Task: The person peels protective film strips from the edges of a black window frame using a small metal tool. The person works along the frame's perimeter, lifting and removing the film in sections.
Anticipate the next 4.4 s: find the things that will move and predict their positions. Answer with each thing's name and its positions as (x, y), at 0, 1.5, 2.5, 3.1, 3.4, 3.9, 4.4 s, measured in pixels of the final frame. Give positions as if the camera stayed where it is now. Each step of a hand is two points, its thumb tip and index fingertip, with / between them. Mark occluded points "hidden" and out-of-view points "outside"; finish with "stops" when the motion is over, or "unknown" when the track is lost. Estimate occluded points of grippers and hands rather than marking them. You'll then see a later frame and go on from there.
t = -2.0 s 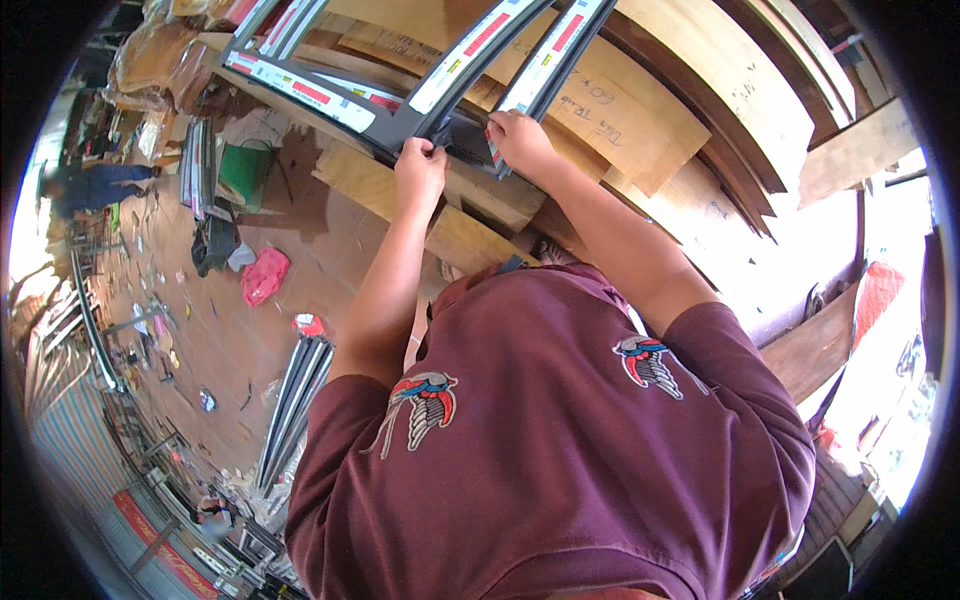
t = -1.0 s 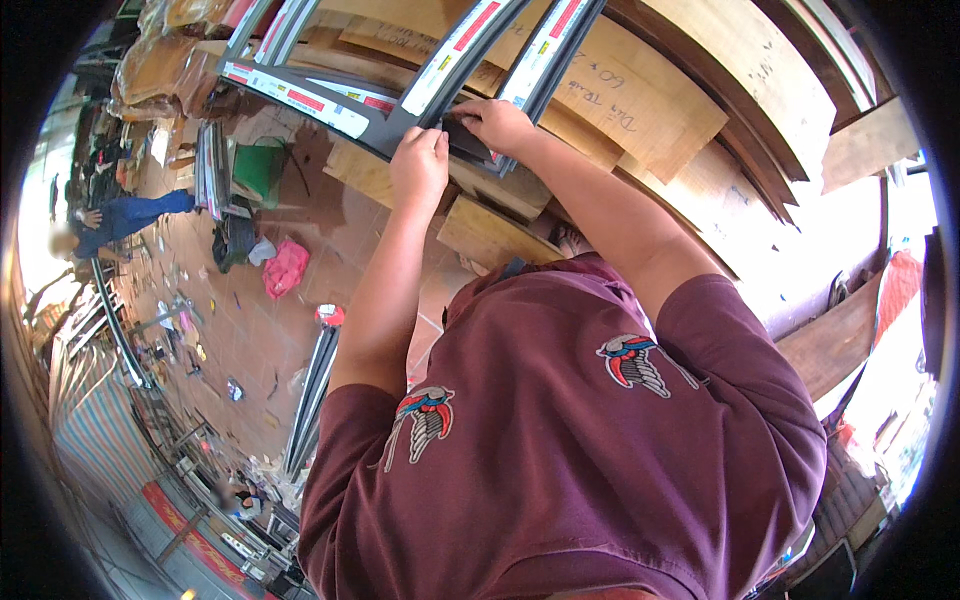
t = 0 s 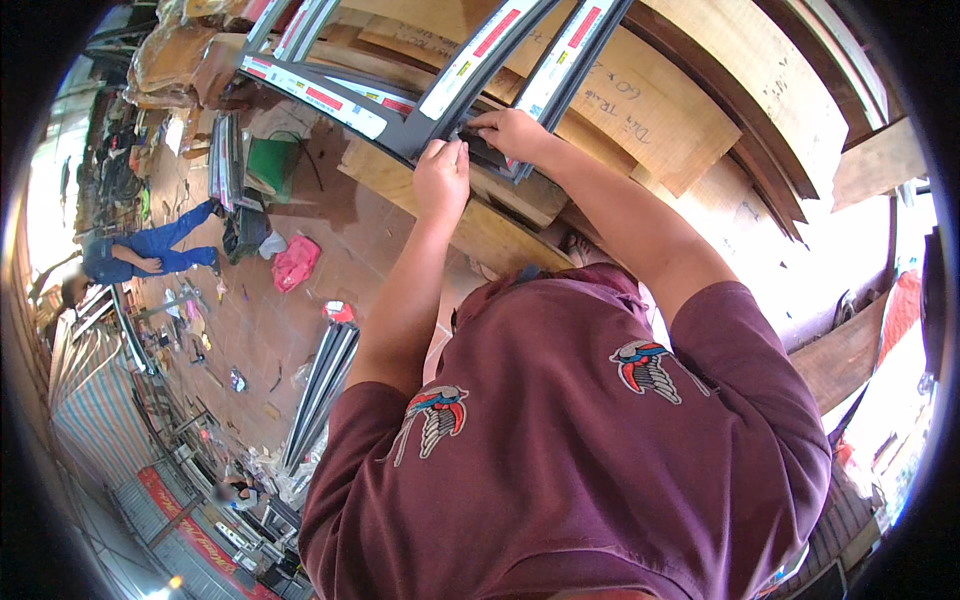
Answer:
small metal blade tool: (468, 132) (511, 153) (566, 191) (569, 186) (577, 197) stops
left hand: (464, 145)/(459, 144) (481, 170)/(477, 165) (411, 287)/(411, 283) (498, 169)/(491, 168) (504, 160)/(490, 138) (513, 164)/(513, 132) (512, 159)/(488, 123)
right hand: (479, 137)/(471, 129) (513, 159)/(504, 149) (581, 196)/(579, 180) (581, 199)/(577, 182) (586, 208)/(584, 192) (581, 205)/(578, 191) (579, 203)/(575, 188)

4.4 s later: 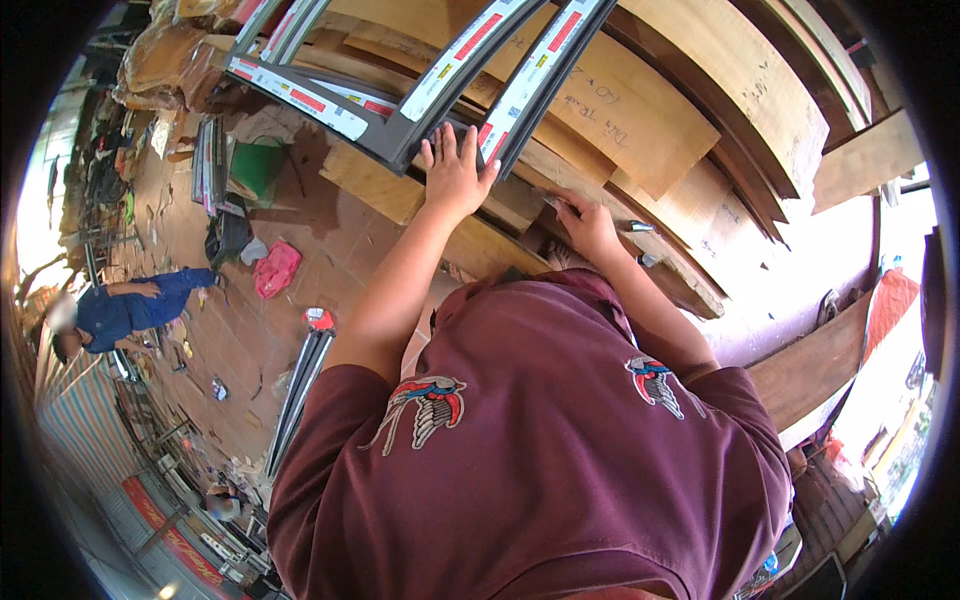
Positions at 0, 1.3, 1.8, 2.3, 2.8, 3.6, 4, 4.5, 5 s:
small metal blade tool: (552, 201) (542, 200) (533, 198) (542, 204) (541, 197) (542, 204) stops
left hand: (492, 162)/(469, 126) (490, 155)/(473, 133) (493, 162)/(476, 132) (494, 167)/(480, 134) stops

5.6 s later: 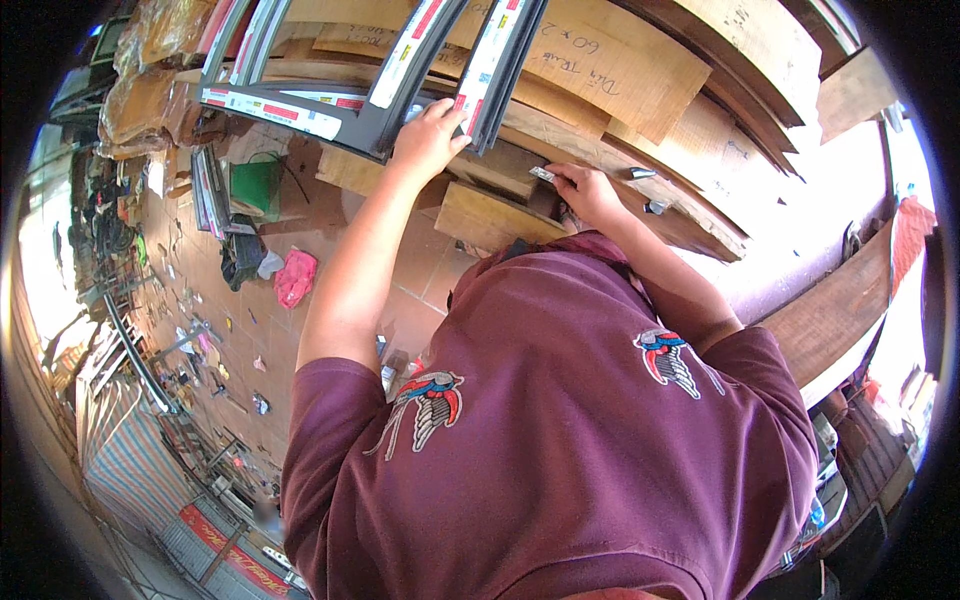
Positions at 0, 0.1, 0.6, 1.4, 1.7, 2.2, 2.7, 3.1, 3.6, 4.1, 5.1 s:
small metal blade tool: (543, 174) (544, 174) (548, 172) (543, 170) (545, 169) (546, 165) (549, 172) (545, 168) (540, 162) (537, 165) (477, 86)
left hand: (466, 136)/(461, 113) (466, 136)/(462, 113) (460, 130)/(460, 117) (461, 123)/(458, 115) (447, 100)/(441, 96) (463, 134)/(460, 129) (453, 87)/(446, 82) (460, 119)/(457, 109) (456, 117)/(445, 114) (475, 99)/(462, 110) (466, 90)/(474, 97)
right hand: (557, 182)/(550, 168) (557, 183)/(551, 168) (562, 181)/(555, 166) (554, 176)/(549, 163) (560, 176)/(555, 164) (559, 173)/(556, 163) (562, 179)/(557, 168) (557, 176)/(551, 164) (553, 170)/(547, 158) (552, 169)/(546, 158) (488, 80)/(480, 71)

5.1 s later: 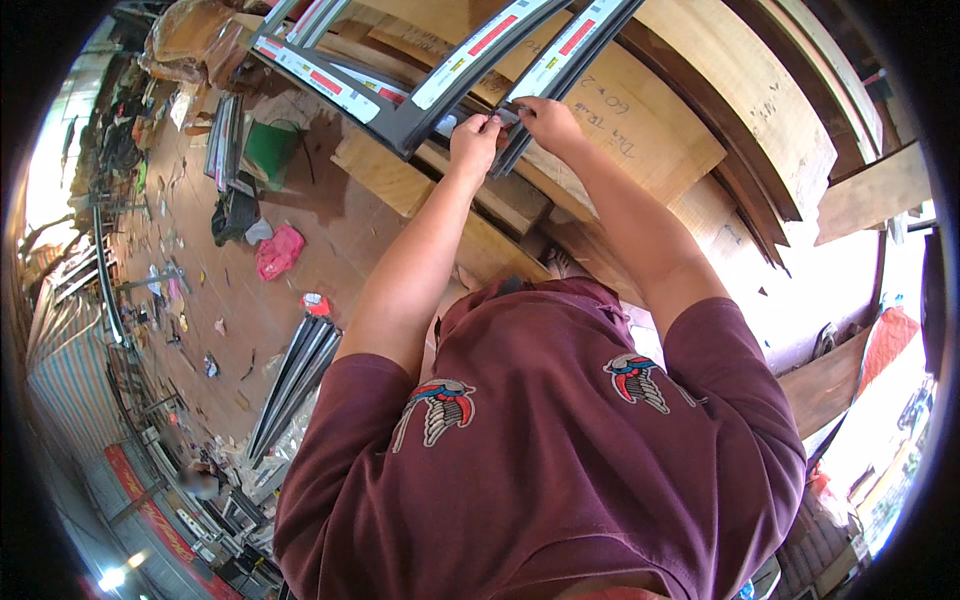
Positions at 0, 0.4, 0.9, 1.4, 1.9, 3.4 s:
small scrap of white protective film: (497, 122) (496, 122) (501, 124) (516, 123) (516, 125) (473, 277)
left hand: (498, 116)/(504, 125) (497, 119)/(504, 128) (497, 125)/(505, 133) (516, 121)/(520, 129) (517, 131)/(517, 130) (468, 279)/(468, 281)

